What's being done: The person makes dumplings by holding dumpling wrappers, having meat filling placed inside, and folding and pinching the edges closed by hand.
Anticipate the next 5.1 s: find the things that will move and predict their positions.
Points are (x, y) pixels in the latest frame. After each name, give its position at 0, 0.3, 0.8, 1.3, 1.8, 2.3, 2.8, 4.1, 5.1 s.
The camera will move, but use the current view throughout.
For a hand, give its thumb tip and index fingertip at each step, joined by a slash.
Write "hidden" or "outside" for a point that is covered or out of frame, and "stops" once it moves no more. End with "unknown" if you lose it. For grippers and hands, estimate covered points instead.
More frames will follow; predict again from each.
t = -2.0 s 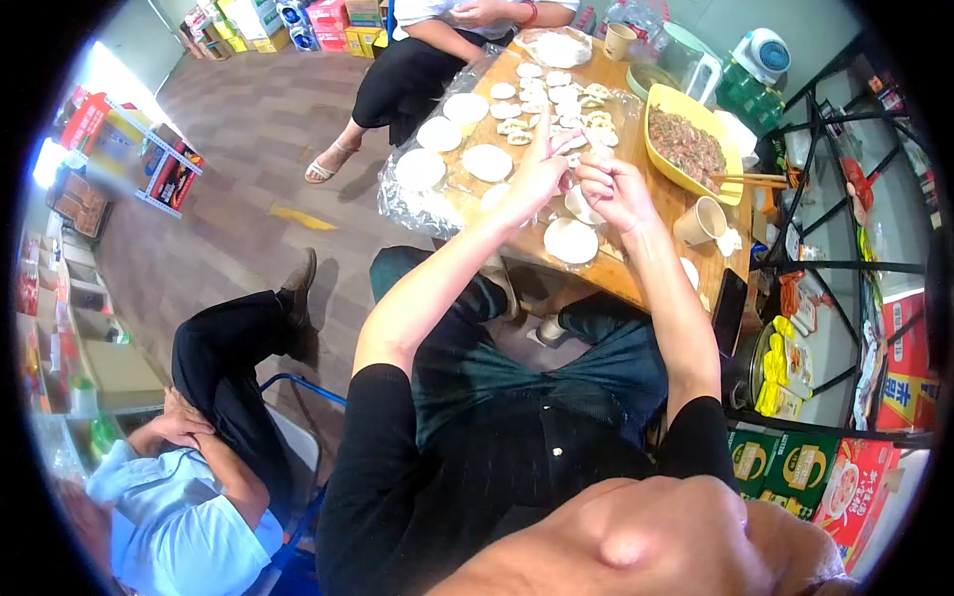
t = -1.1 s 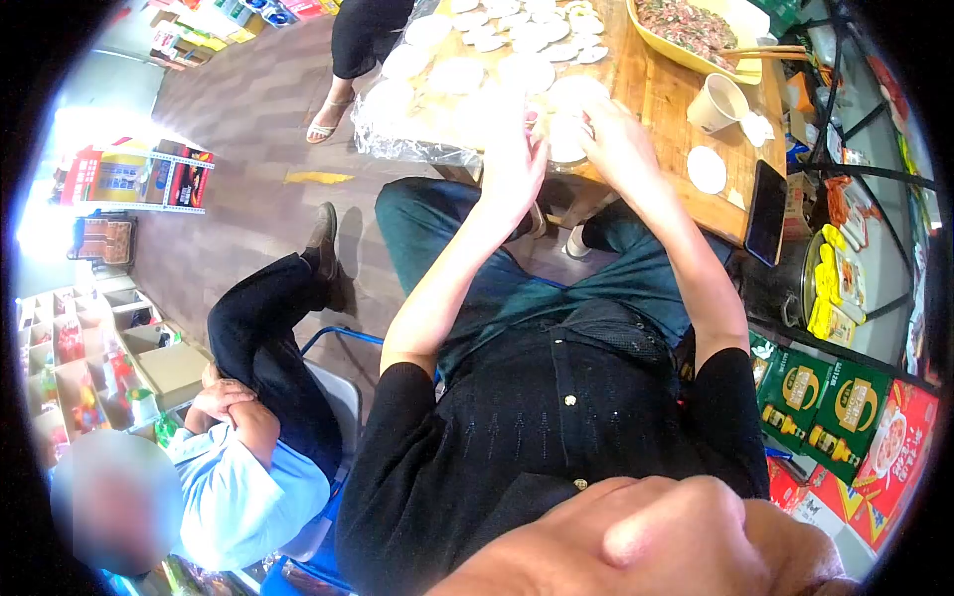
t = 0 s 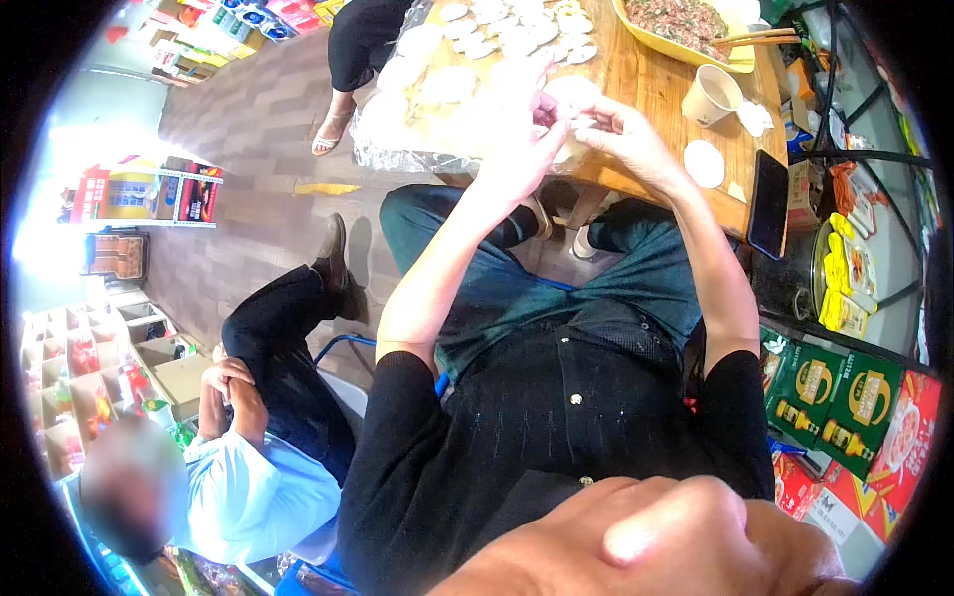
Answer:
round white dumpling wrapper: (568, 131) (573, 176) (583, 232) (594, 271) (592, 249) (596, 250) (596, 252) (601, 173) (607, 212)
pair of wooden chopsticks: (754, 37) (754, 37) (754, 37) (751, 20) (705, 8) (712, 1) (705, 18) (728, 172) (671, 2)
dollop of meat filling: hidden hidden hidden hidden hidden hidden hidden (602, 169) (613, 209)
left hand: (567, 123)/(549, 62) (512, 98)/(555, 94) (569, 215)/(607, 201) (593, 261)/(617, 257) (586, 239)/(605, 234) (591, 229)/(612, 227) (591, 233)/(613, 229) (541, 128)/(598, 144) (585, 190)/(618, 190)
right hand: (579, 133)/(567, 111) (568, 165)/(547, 157) (761, 73)/(759, 61) (738, 5)/(737, 7) outside/(693, 4) outside/(704, 0) (695, 8)/(690, 12) (766, 175)/(757, 118) outside

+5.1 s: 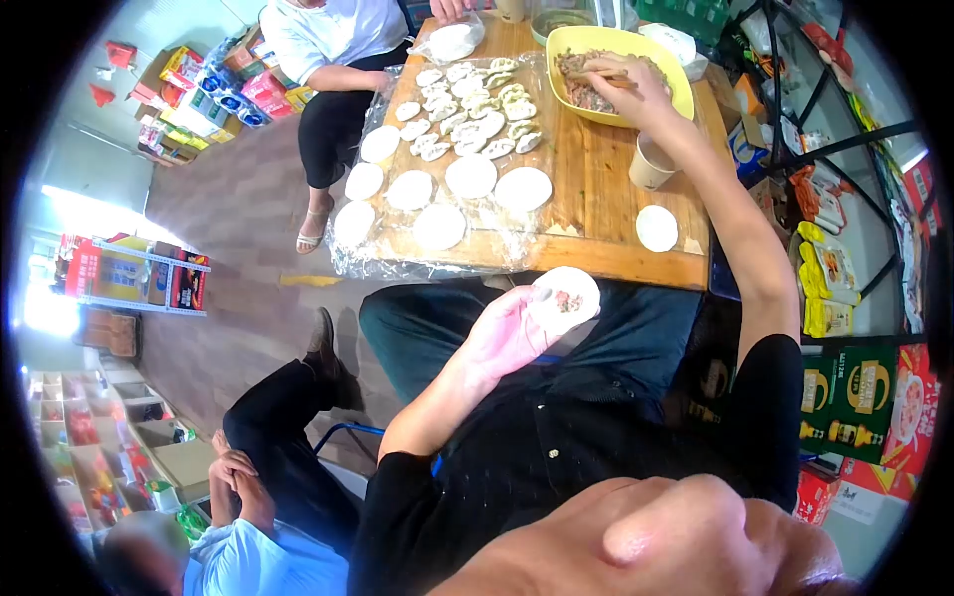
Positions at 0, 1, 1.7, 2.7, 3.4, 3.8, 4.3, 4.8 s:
round white dumpling wrapper: (565, 299) (540, 260) (539, 270) (533, 281) (538, 287) (559, 299) (624, 309) (670, 319)
pair of wooden chopsticks: (602, 74) (670, 102) (642, 249) (612, 237) (641, 204) (695, 80) hidden hidden
dollop of meat filling: (566, 301) (545, 261) (525, 276) (527, 287) (535, 291) (557, 301) (622, 311) (668, 319)
left hand: (538, 290)/(570, 282) (508, 249)/(545, 238) (481, 247)/(544, 242) (487, 257)/(543, 255) (487, 263)/(535, 261) (517, 267)/(558, 265) (596, 277)/(632, 285) (678, 233)/(675, 193)
right hand: (592, 74)/(588, 65) (697, 94)/(686, 85) (675, 241)/(660, 208) (639, 207)/(621, 203) (675, 165)/(654, 159) (686, 66)/(682, 69) (692, 235)/(643, 239) (704, 296)/(671, 286)

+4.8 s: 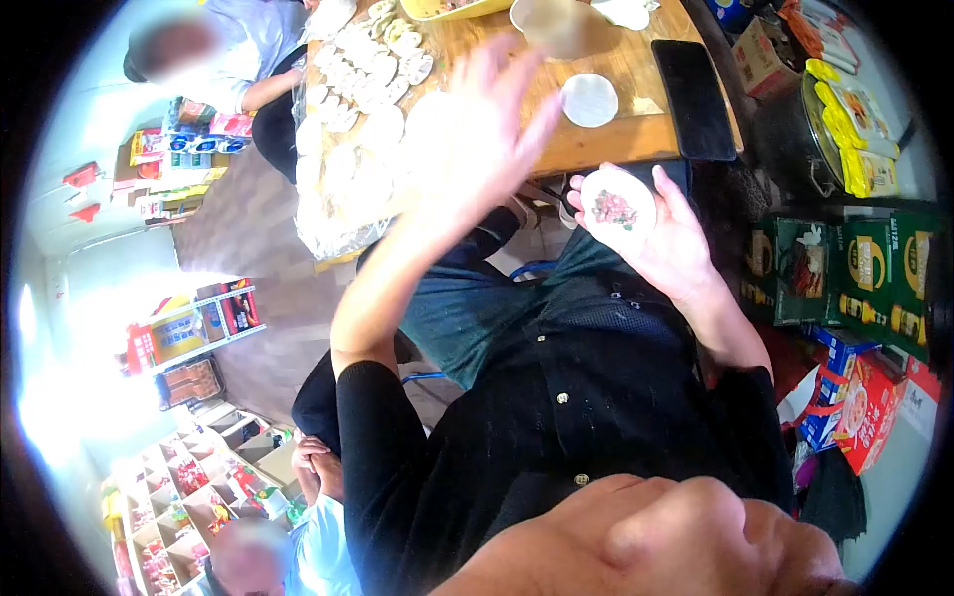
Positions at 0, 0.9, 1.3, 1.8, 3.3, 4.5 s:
round white dumpling wrapper: (617, 207) (572, 185) (552, 195) (539, 180) (506, 208) (491, 227)
dollop of meat filling: (614, 209) (576, 193) (549, 197) (536, 182) hidden hidden
left hand: (562, 101)/(543, 55) (572, 238)/(581, 169) (517, 234)/(520, 163) (498, 262)/(504, 197) (508, 250)/(510, 242) (498, 237)/(480, 210)
right hand: (659, 167)/(602, 166) (611, 129)/(545, 148) (595, 134)/(524, 163) (576, 123)/(510, 149) (521, 157)/(476, 182) (503, 229)/(492, 182)

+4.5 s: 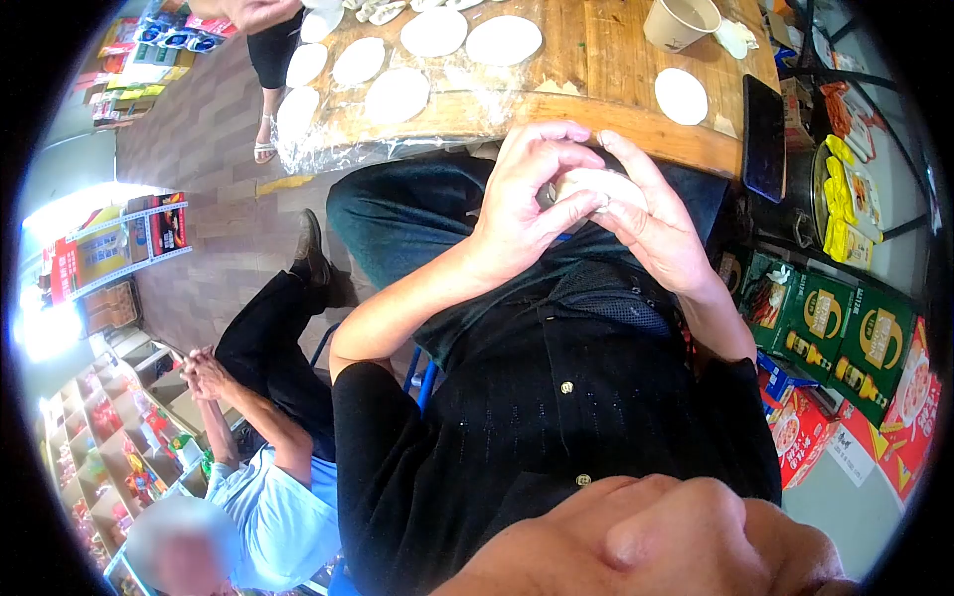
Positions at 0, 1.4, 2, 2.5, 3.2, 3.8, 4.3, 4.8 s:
round white dumpling wrapper: (593, 189) (568, 188) (586, 194) (594, 188) (586, 196) (555, 262) (534, 196) (499, 91)
left hand: (598, 202)/(591, 166) (590, 188)/(584, 174) (591, 195)/(585, 168) (592, 202)/(564, 135) (572, 203)/(549, 139) (559, 264)/(553, 243) (502, 207)/(501, 175) (507, 88)/(503, 83)
right hand: (617, 198)/(600, 139) (599, 195)/(576, 162) (610, 187)/(603, 138) (612, 193)/(602, 179) (613, 197)/(597, 184) (580, 271)/(574, 252) (569, 202)/(565, 147) (541, 95)/(537, 56)

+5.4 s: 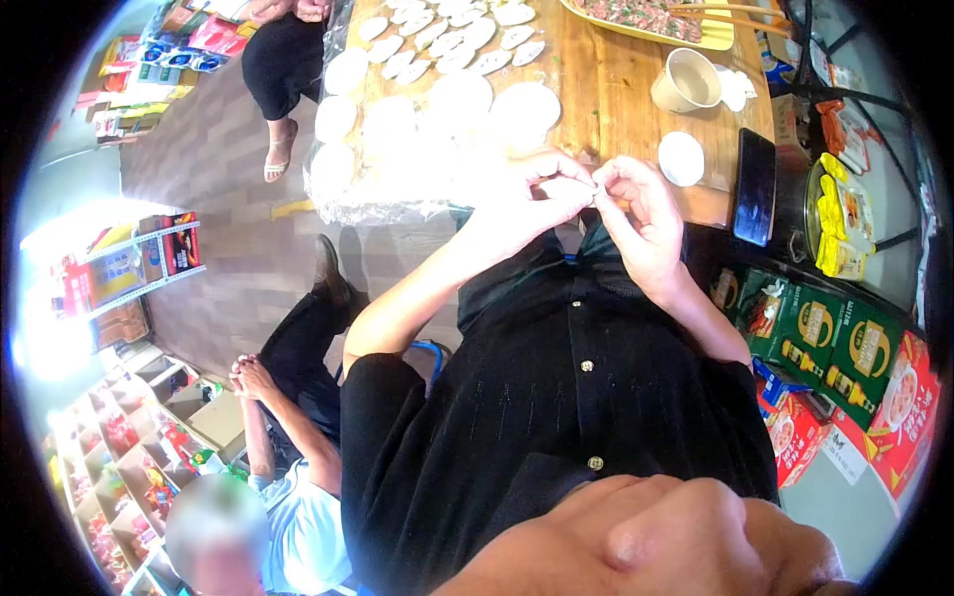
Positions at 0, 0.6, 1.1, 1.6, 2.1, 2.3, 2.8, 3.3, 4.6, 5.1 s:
round white dumpling wrapper: (572, 189) (536, 210) (530, 196) (539, 198) (550, 203) (548, 202) (546, 213) (536, 217) (521, 162) (519, 166)
left hand: (588, 195)/(588, 187) (544, 213)/(544, 203) (530, 194)/(530, 185) (540, 203)/(540, 187) (552, 203)/(551, 191) (549, 204)/(548, 192) (542, 208)/(541, 196) (532, 216)/(533, 207) (511, 176)/(511, 141) (525, 173)/(516, 127)
right hand: (596, 200)/(608, 162) (556, 225)/(568, 178) (557, 207)/(576, 146) (561, 200)/(580, 142) (567, 207)/(589, 145) (562, 206)/(585, 139) (562, 230)/(582, 157) (554, 216)/(568, 154) (538, 172)/(525, 142) (538, 168)/(532, 156)

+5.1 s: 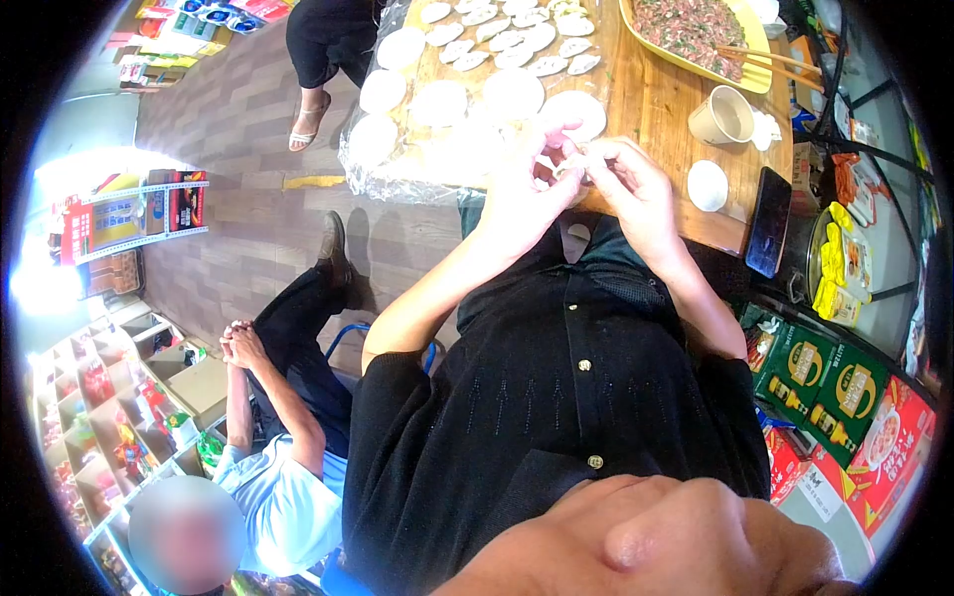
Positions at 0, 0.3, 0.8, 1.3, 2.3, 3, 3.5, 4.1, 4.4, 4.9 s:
round white dumpling wrapper: (574, 164) (579, 167) (599, 174) (595, 173) (599, 164) (596, 164) (595, 162) stops
left hand: (580, 171)/(578, 128) (583, 174)/(582, 128) (596, 173)/(595, 156) (598, 173)/(594, 163) (599, 169)/(597, 152) (596, 166)/(597, 153) (597, 172)/(598, 147) (589, 161)/(590, 132) (594, 164)/(594, 136) (598, 162)/(599, 134)
right hand: (590, 170)/(586, 158) (600, 173)/(594, 161) (620, 173)/(616, 156) (617, 174)/(613, 161) (614, 170)/(647, 129) (614, 167)/(631, 150) (626, 165)/(656, 123) (619, 163)/(621, 138) (613, 172)/(620, 145) (610, 169)/(631, 123)

